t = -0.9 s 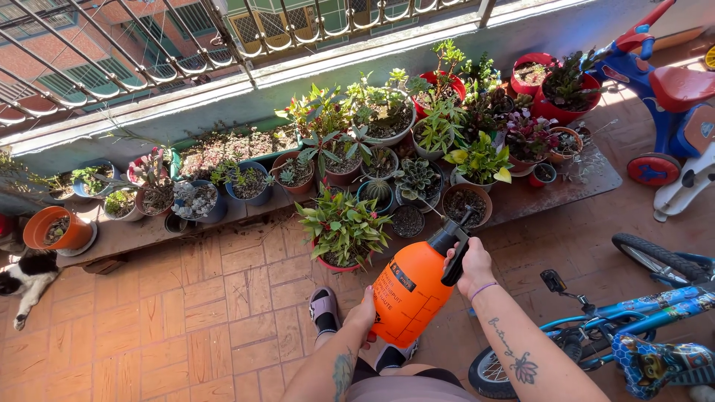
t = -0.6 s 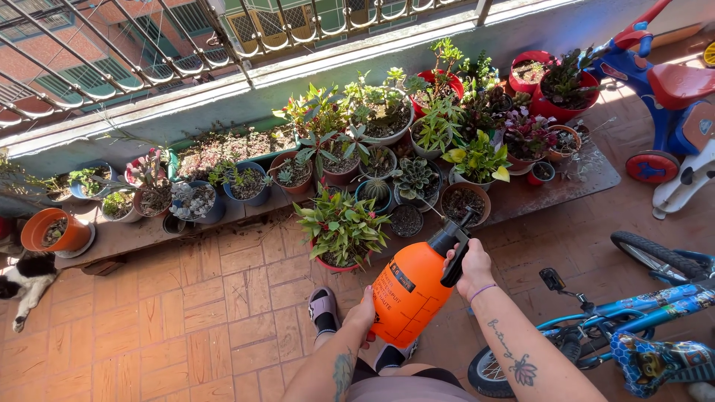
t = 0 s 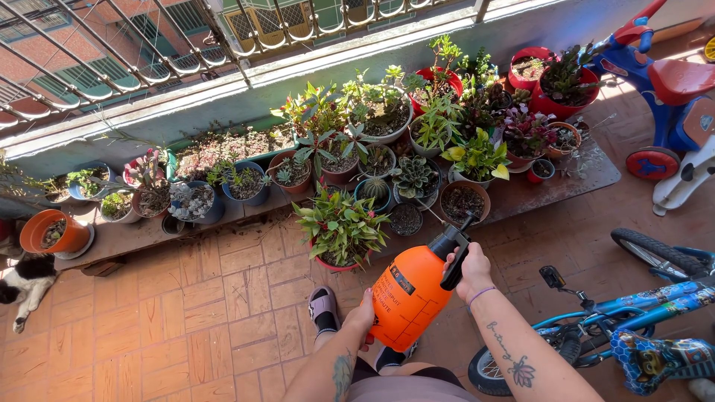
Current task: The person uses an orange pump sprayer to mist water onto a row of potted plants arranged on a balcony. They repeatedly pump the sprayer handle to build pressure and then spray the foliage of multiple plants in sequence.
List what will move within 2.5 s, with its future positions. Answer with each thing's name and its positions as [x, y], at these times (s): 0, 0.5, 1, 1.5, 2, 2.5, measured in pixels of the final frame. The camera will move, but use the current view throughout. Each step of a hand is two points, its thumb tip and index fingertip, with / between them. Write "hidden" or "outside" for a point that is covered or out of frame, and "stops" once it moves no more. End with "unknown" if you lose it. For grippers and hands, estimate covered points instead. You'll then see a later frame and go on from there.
left hand: [367, 287]/[370, 321] [370, 282]/[371, 315] [368, 279]/[369, 313] [378, 279]/[369, 313] [378, 280]/[368, 311] [383, 275]/[373, 306]
right hand: [466, 250]/[457, 251] [470, 249]/[461, 251] [470, 248]/[461, 249] [471, 245]/[459, 249] [476, 247]/[465, 251] [489, 250]/[476, 253]

